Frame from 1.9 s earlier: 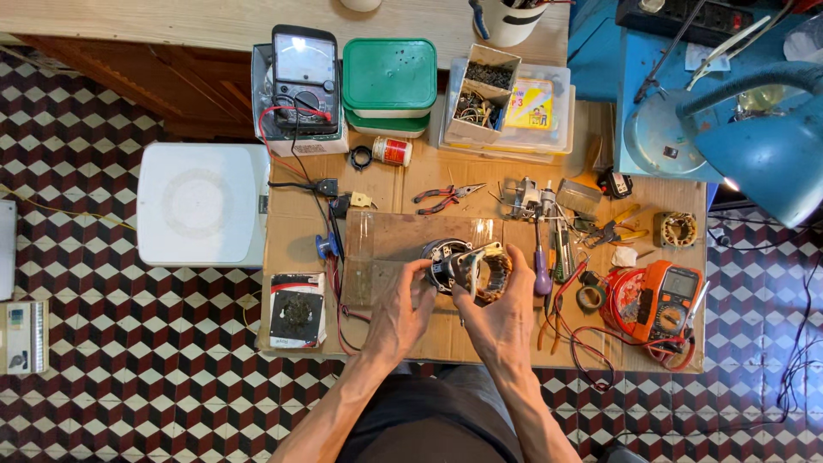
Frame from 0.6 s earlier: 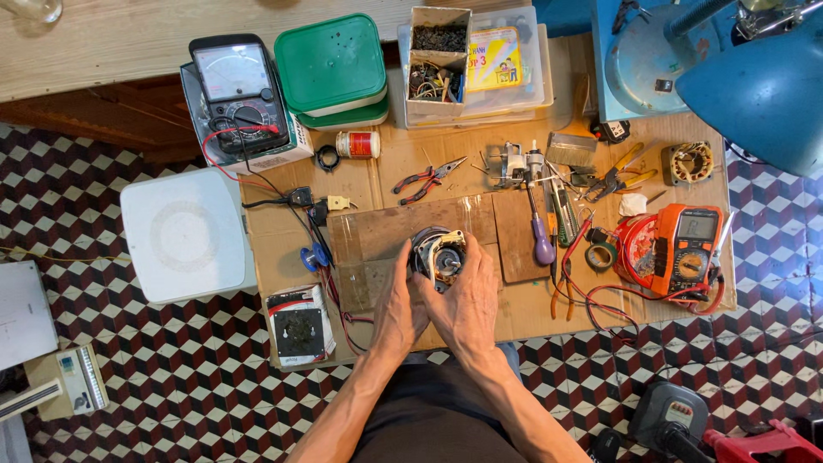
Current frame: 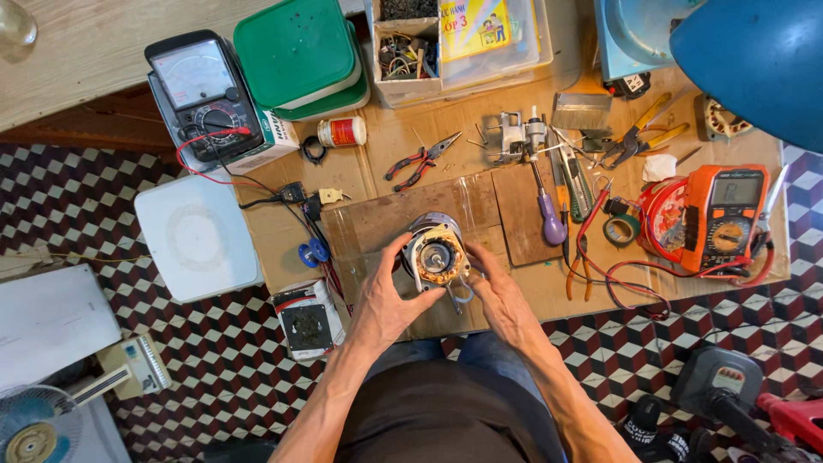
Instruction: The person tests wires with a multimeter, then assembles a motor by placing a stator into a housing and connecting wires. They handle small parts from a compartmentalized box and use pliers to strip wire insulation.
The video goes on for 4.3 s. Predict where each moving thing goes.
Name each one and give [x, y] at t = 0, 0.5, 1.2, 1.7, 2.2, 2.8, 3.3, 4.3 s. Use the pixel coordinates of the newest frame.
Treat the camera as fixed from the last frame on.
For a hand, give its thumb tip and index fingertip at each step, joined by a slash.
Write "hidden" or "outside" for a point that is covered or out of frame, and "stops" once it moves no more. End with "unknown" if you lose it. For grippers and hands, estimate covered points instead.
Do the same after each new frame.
white stator lead cable: [460, 293] [455, 306] [431, 327] [441, 309] stops
right hand: [470, 275]/[468, 245] [484, 314]/[481, 311] [441, 342]/[441, 333] [468, 299]/[483, 254] [439, 297]/[465, 242] [440, 288]/[467, 242] stops

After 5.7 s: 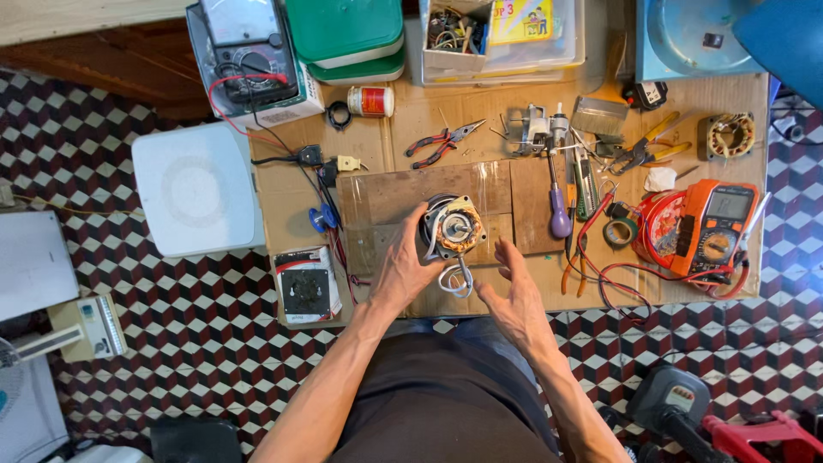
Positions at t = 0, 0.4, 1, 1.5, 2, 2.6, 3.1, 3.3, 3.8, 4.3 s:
left hand: [453, 262]/[421, 203] [453, 264]/[424, 202] [453, 261]/[426, 203] [456, 256]/[430, 202] [452, 258]/[431, 201] [451, 252]/[430, 199] [458, 258]/[437, 194] stops
right hand: [477, 283]/[505, 236] [445, 263]/[492, 208] [436, 253]/[490, 205] [440, 254]/[490, 203] [435, 243]/[491, 199] [436, 244]/[485, 194] [459, 247]/[517, 202] [514, 239]/[515, 229] [496, 239]/[491, 231] [497, 234]/[495, 228]

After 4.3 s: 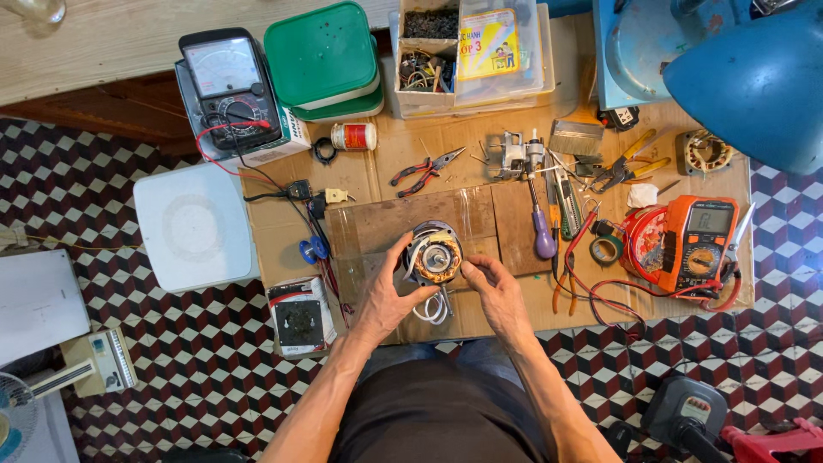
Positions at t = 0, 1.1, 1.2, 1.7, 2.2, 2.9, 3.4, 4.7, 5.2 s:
white stator lead cable: [431, 307] [413, 326] [408, 332] [395, 304] [392, 359] [402, 323] [403, 352] [406, 354] [409, 337]
left hand: [437, 292]/[408, 234] [398, 287]/[409, 288] [398, 288]/[408, 295] [399, 317]/[390, 315] [387, 341]/[391, 331] [395, 320]/[393, 308] [394, 322]/[396, 308] [396, 329]/[400, 322] [392, 340]/[394, 320]
right hand: [467, 267]/[467, 260] [499, 325]/[495, 318] [507, 322]/[505, 315] [567, 276]/[563, 275] [552, 279]/[549, 281] [541, 283]/[541, 281] [533, 289]/[532, 287] [510, 312]/[495, 296] [505, 305]/[494, 293]

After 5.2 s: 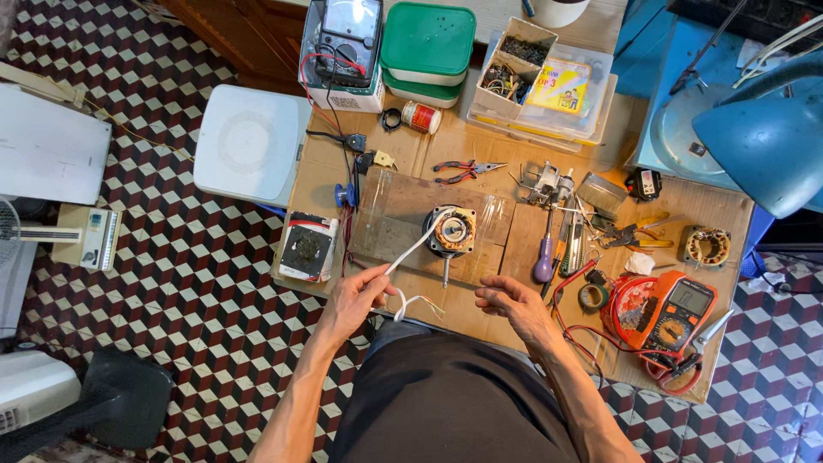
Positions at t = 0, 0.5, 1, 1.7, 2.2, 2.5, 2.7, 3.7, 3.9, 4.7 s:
white stator lead cable: [393, 296] [384, 312] [386, 309] [387, 334] [389, 329] [397, 309] [401, 310] [408, 317] stops
left hand: [383, 278]/[390, 267] [381, 281]/[388, 282] [384, 286]/[387, 286] [389, 286]/[397, 288] [373, 275]/[383, 278] [375, 269]/[380, 273] [379, 269]/[384, 271] [388, 277]/[401, 271] [388, 277]/[400, 272] [394, 280]/[403, 280]
right hand: [490, 292]/[484, 283] [493, 291]/[486, 284] [500, 292]/[494, 286] [458, 312]/[443, 311] [465, 351]/[459, 358] [513, 369]/[498, 378] [522, 366]/[503, 378] [487, 381]/[473, 375] [477, 385]/[463, 380] [455, 381]/[448, 375]

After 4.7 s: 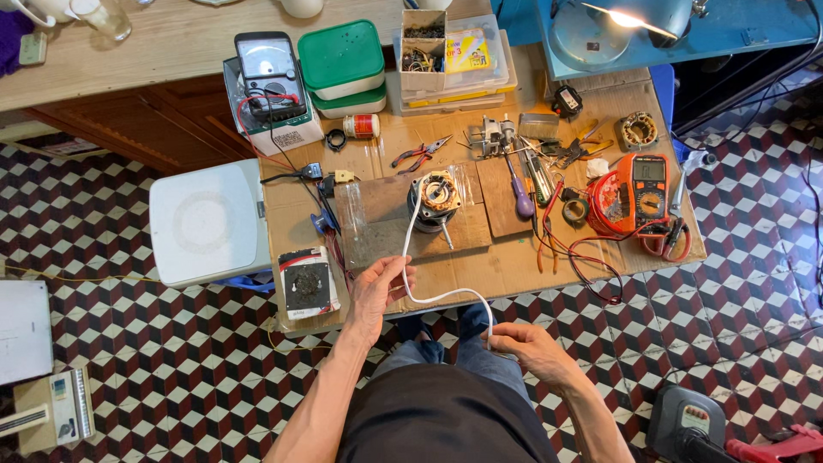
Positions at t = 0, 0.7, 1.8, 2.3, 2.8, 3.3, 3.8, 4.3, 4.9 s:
copper-wound motor stator: [437, 193] [437, 193] [437, 193] [433, 191] [429, 176] [434, 169] [427, 170] [426, 164] [431, 183]
white stator lead cable: [423, 301] [428, 308] [428, 238] stops
left hand: [400, 261]/[408, 262] [402, 264]/[409, 264] [420, 252]/[385, 214] [431, 221]/[414, 175] [420, 184]/[413, 170] [427, 177]/[422, 167] [424, 182]/[420, 173] [423, 171]/[421, 166] [411, 164]/[398, 149]
right hand: [494, 337]/[486, 339] [502, 328]/[491, 330] [513, 325]/[512, 317] [528, 264]/[523, 260] [501, 225]/[496, 227] [497, 218]/[493, 222] [490, 222]/[489, 226] [488, 218]/[488, 225] [511, 226]/[506, 225]

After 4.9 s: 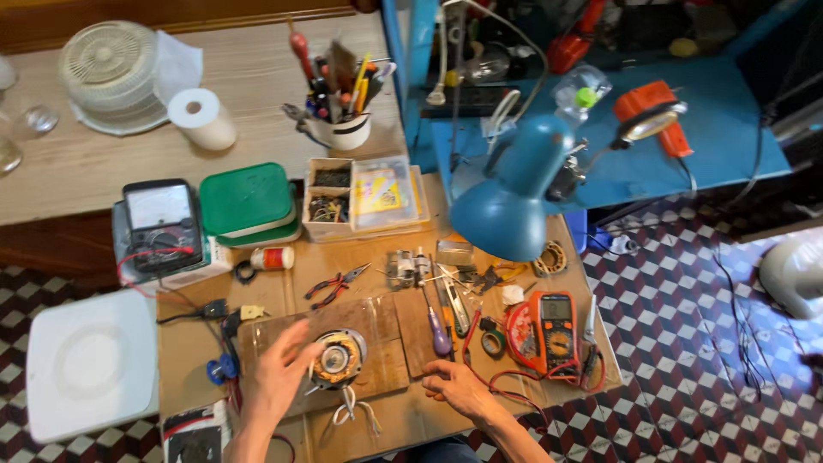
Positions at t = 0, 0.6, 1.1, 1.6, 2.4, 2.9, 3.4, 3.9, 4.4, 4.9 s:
copper-wound motor stator: [336, 359] [336, 359] [336, 359] [336, 359] [336, 359] [336, 359] [289, 403] [290, 400] [290, 398] [296, 397]
left hand: [312, 350]/[301, 328] outside [648, 414]/[631, 419] [620, 359]/[603, 349] outside/[535, 441] [285, 420]/[276, 403] [294, 394]/[285, 379] [295, 388]/[289, 376] stops
right hand: [430, 382]/[428, 374] outside [620, 394]/[625, 406] [608, 311]/[610, 311] [561, 438]/[537, 395] [435, 455]/[427, 435] [392, 429]/[394, 414] [384, 434]/[388, 420] [364, 413]/[364, 403] [315, 386]/[315, 376]

